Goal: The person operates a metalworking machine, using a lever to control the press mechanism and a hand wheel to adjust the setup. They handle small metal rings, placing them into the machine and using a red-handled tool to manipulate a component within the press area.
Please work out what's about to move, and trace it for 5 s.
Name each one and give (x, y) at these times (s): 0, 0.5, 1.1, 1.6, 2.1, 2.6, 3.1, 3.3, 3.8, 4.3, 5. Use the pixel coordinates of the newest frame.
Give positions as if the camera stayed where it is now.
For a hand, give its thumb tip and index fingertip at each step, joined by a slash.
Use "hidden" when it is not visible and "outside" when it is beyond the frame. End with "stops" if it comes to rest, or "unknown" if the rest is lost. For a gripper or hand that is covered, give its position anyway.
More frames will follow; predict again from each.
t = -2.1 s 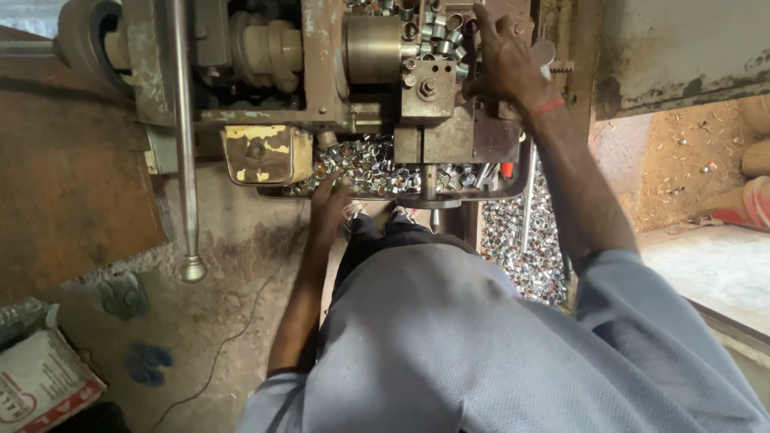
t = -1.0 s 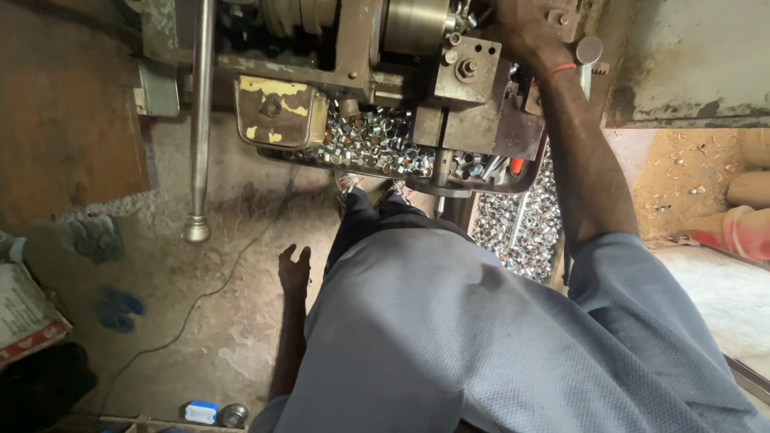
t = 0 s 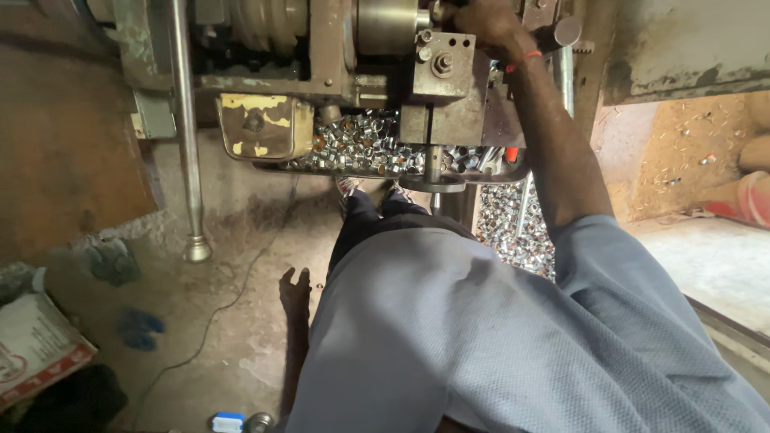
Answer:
long steel lever with knob end: (186, 120) (186, 120) (186, 120) (188, 105) (168, 97) (138, 73) (87, 90) (104, 66) (123, 67) (99, 87) (103, 55)
small shiny metal ring: (425, 18) (410, 25) (412, 32) (405, 31) stops
left hand: (309, 256)/(292, 257) (305, 257)/(288, 257) (263, 243)/(258, 240) (174, 219)/(150, 206) (163, 223)/(103, 197) (101, 261)/outside (24, 262)/outside (8, 261)/outside (8, 243)/(34, 228) outside (80, 240)/outside
right hand: (445, 7)/(446, 12) (433, 21)/(427, 26) (436, 16)/(433, 18) (475, 141)/(474, 133) (492, 154)/(497, 144) (438, 255)/(450, 262) (412, 240)/(424, 235) (415, 221)/(437, 204) (418, 206)/(418, 196) (415, 216)/(416, 212) (400, 212)/(408, 211)

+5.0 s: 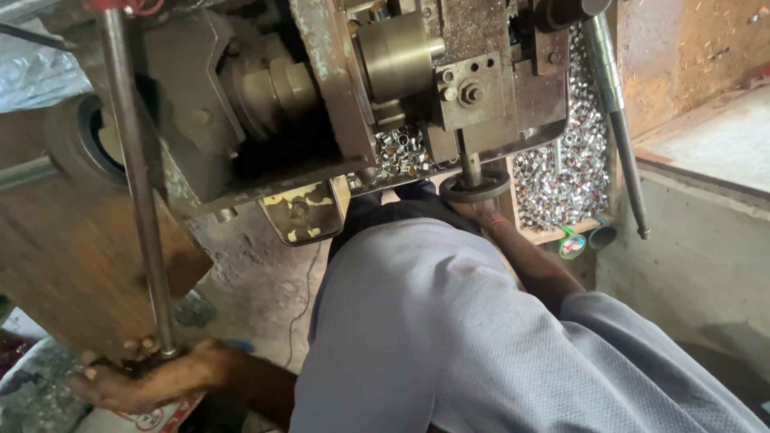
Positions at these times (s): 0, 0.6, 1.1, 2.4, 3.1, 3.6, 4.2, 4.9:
long steel lever with knob end: (136, 180) (110, 188) (111, 195) (103, 191) (104, 190) (103, 187) (107, 182) (121, 197)
round metal hand wheel: (474, 186) (456, 176) (454, 178) (440, 166) (445, 167) (448, 168) (451, 175) (443, 175)
left hand: (179, 336)/(93, 364) (45, 390)/(29, 369) (53, 387)/(31, 375) (55, 376)/(35, 372) (51, 373)/(36, 372) (52, 370)/(30, 374) (45, 375)/(15, 368) (71, 377)/(76, 352)
right hand: (439, 192)/(446, 187) (415, 199)/(421, 201) (480, 188)/(478, 182) (508, 177)/(481, 204) (522, 171)/(500, 205) (524, 168)/(499, 203) (487, 194)/(484, 189) (441, 208)/(436, 199)

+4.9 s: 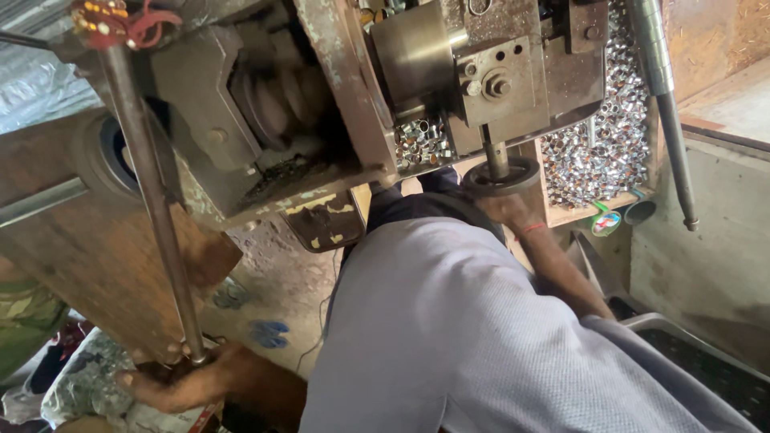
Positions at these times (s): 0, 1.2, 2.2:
long steel lever with knob end: (150, 198) (143, 202) (133, 193)
left hand: (130, 381)/(129, 354) (104, 403)/(115, 360) (99, 389)/(96, 365)
right hand: (474, 191)/(468, 182) (562, 158)/(533, 192) (521, 188)/(514, 185)

